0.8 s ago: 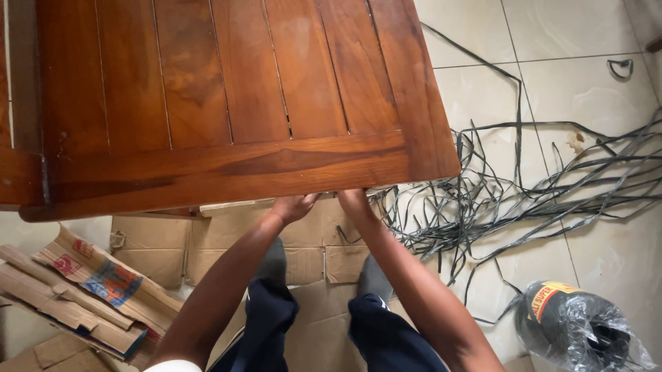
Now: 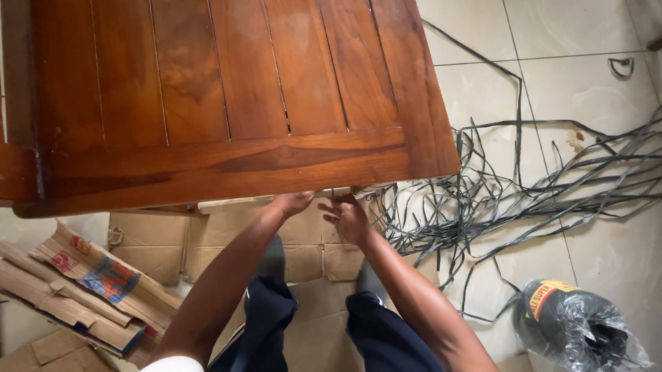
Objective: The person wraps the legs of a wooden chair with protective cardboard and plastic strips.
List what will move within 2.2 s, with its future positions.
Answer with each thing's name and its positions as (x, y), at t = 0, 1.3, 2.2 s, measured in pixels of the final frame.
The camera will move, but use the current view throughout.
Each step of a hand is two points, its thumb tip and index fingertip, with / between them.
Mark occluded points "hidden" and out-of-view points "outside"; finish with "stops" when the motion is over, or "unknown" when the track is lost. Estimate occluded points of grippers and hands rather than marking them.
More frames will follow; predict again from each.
right hand: (335, 200)/(332, 189) (336, 203)/(339, 208) (329, 208)/(330, 206)

